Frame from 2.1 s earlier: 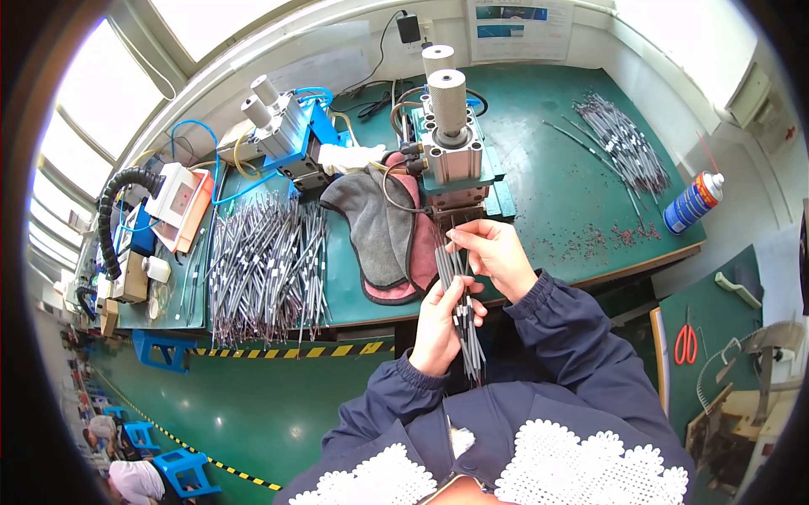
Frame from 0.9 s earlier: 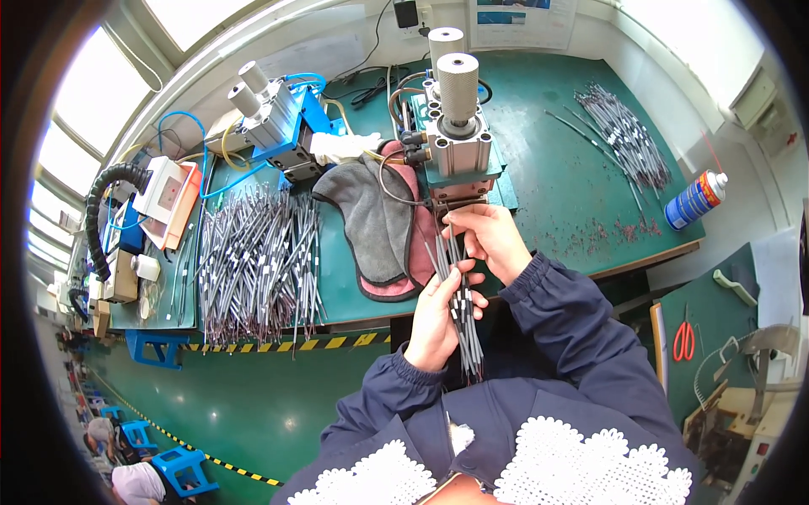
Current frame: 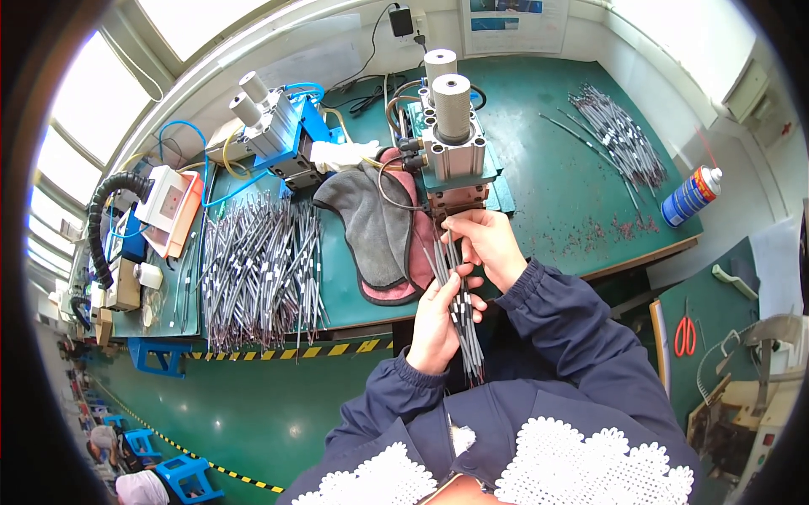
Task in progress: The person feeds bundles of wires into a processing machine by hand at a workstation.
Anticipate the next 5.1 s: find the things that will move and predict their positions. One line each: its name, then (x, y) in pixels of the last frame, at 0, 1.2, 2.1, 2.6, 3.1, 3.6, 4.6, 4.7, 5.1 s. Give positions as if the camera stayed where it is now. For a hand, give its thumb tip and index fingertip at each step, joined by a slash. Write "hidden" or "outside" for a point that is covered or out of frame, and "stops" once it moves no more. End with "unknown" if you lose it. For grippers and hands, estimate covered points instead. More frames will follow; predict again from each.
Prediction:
right hand: (452, 221)/(449, 228) (451, 219)/(448, 229) (463, 236)/(468, 234) (454, 247)/(453, 247) (454, 233)/(454, 235) (448, 229)/(449, 230) unknown

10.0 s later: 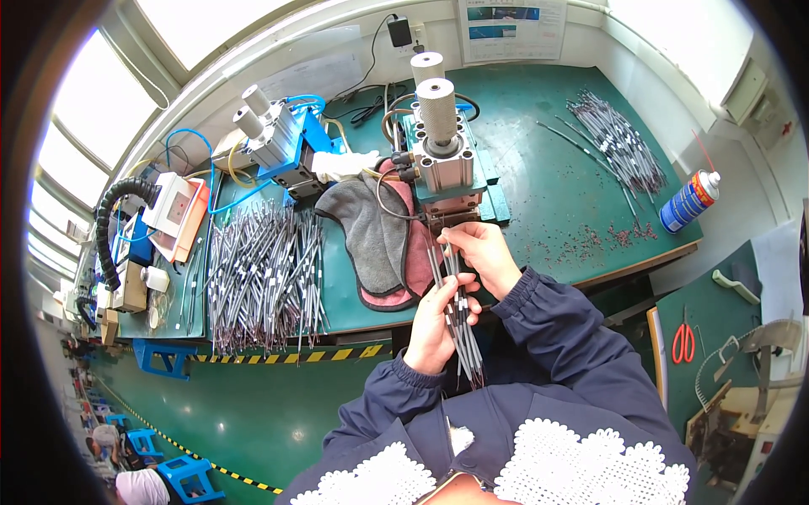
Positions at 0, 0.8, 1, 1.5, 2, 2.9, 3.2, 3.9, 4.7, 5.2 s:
left hand: (450, 280)/(469, 278) (448, 280)/(468, 280) (447, 280)/(468, 279) (447, 277)/(468, 273) (445, 276)/(465, 271) (461, 295)/(468, 278) (467, 299)/(476, 286) (450, 290)/(473, 286) stops
right hand: (447, 231)/(442, 238) (446, 234)/(441, 240) (445, 232)/(441, 239) (446, 230)/(440, 237) (443, 229)/(439, 237) (468, 255)/(472, 242) (454, 269)/(454, 269) (447, 237)/(441, 244) stops

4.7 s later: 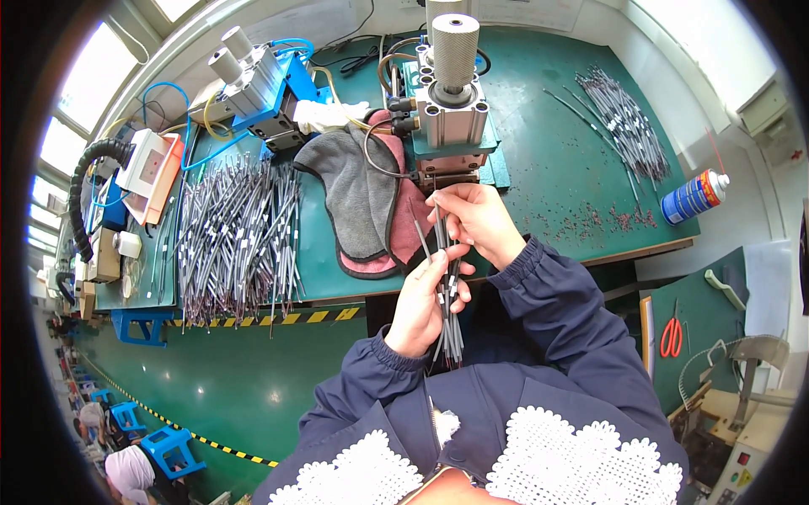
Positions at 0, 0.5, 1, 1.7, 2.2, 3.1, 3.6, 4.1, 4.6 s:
left hand: (437, 253)/(462, 250) (439, 253)/(463, 249) (438, 253)/(462, 249) (437, 250)/(461, 246) (434, 255)/(463, 254) (454, 264)/(436, 231) (438, 257)/(437, 249) (440, 256)/(439, 250) unknown
right hand: (438, 195)/(430, 203) (438, 197)/(431, 203) (437, 202)/(432, 208) (437, 198)/(432, 204) (437, 209)/(437, 213) (437, 213)/(437, 216) (437, 201)/(426, 205) stops

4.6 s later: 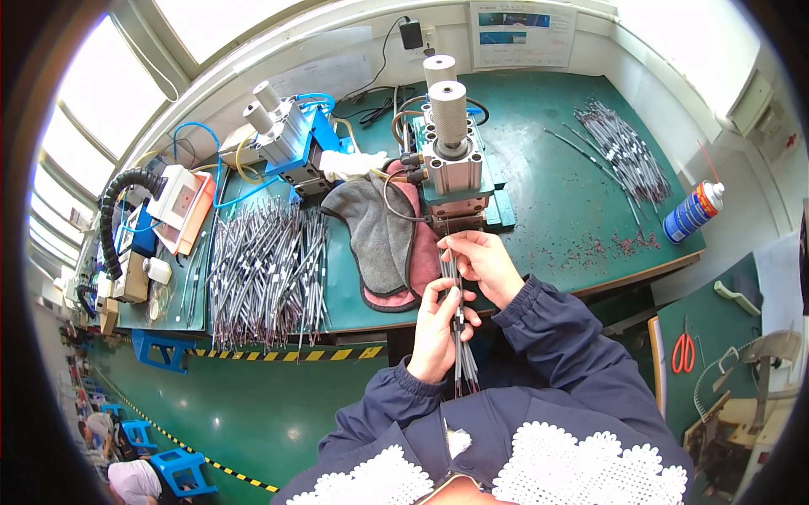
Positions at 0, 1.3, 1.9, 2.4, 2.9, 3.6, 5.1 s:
bundle of gray wires with white labels: (458, 316) (457, 316) (457, 319) (439, 320) (363, 321) (440, 349) (427, 382)
right hand: (453, 239)/(443, 244) (452, 238)/(444, 242) (452, 242)/(442, 247) (485, 236)/(476, 229) (489, 262)/(480, 258) (447, 314)/(451, 306) (449, 316)/(435, 311)

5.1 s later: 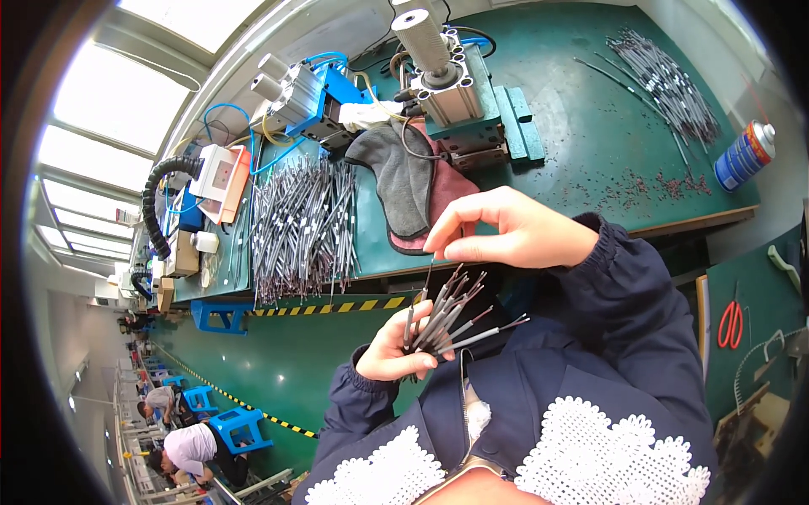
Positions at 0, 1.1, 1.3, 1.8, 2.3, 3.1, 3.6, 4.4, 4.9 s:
bundle of gray wires with white labels: (436, 328) (435, 327) (428, 324) (420, 328) (421, 324) (425, 309) (395, 283) (286, 233) hidden
left hand: (433, 362)/(430, 300) (448, 368)/(439, 293) (441, 351)/(441, 296) (433, 358)/(443, 318) (431, 349)/(438, 306) (426, 339)/(446, 285) (411, 290)/(406, 257) (301, 226)/(262, 198) (294, 207)/(257, 201)
right hand: (453, 256)/(440, 250) (434, 280)/(429, 281) (429, 283)/(419, 277) (423, 295)/(414, 287) (429, 283)/(418, 278) (444, 232)/(444, 235) (478, 212)/(470, 231) (507, 222)/(499, 230) (504, 225)/(497, 230)

